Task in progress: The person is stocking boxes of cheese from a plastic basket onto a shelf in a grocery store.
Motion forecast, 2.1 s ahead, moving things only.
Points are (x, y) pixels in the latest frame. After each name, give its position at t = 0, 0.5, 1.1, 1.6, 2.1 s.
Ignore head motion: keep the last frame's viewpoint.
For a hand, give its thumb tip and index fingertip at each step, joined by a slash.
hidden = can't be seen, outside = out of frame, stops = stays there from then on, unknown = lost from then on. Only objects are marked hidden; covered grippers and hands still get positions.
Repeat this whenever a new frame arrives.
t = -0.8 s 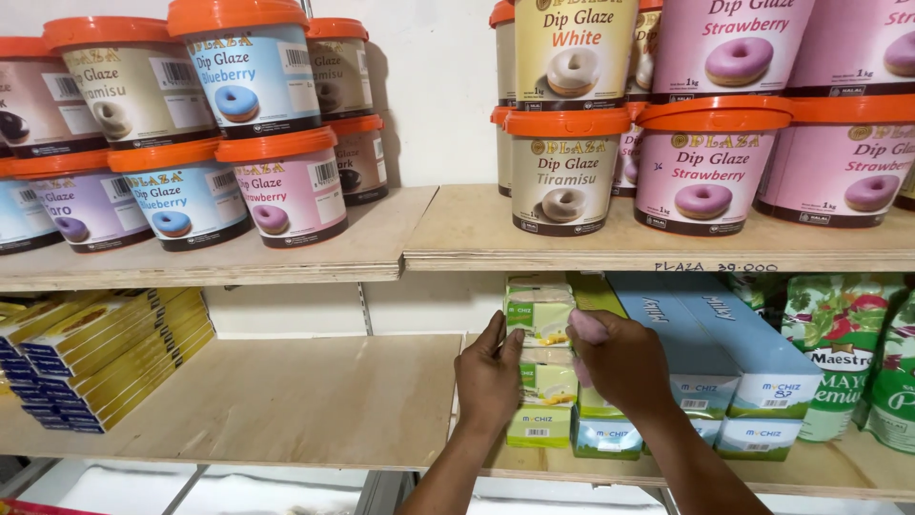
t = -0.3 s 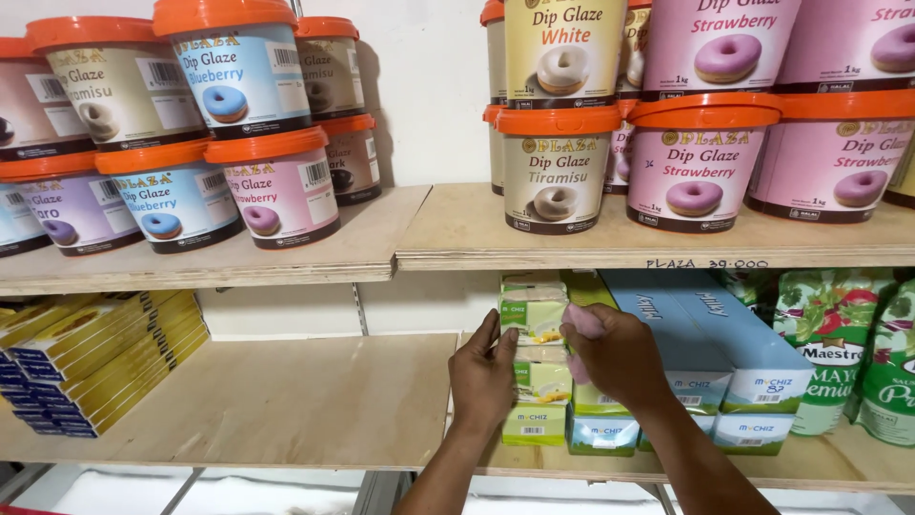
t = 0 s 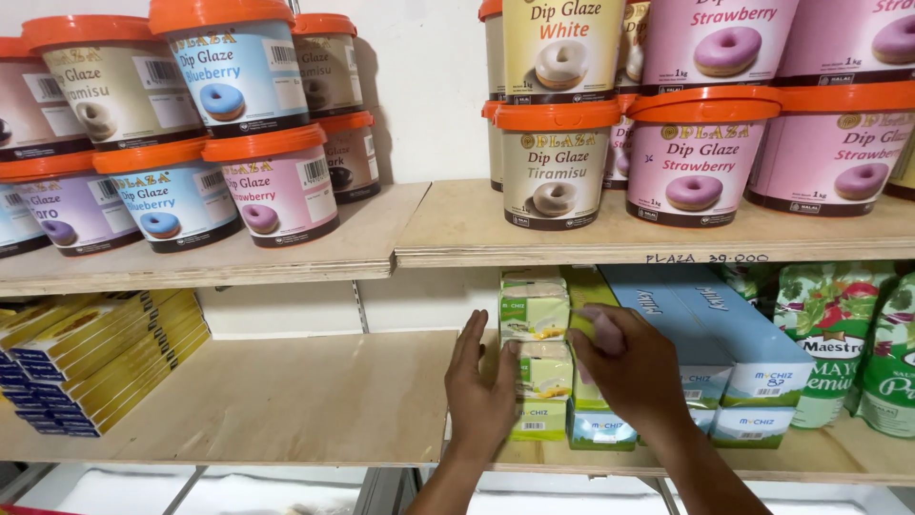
small pale pink cloth: (605, 332) outside outside outside outside
left hand: (512, 347)/(486, 317) outside outside outside outside
right hand: (574, 340)/(583, 318) outside outside outside outside

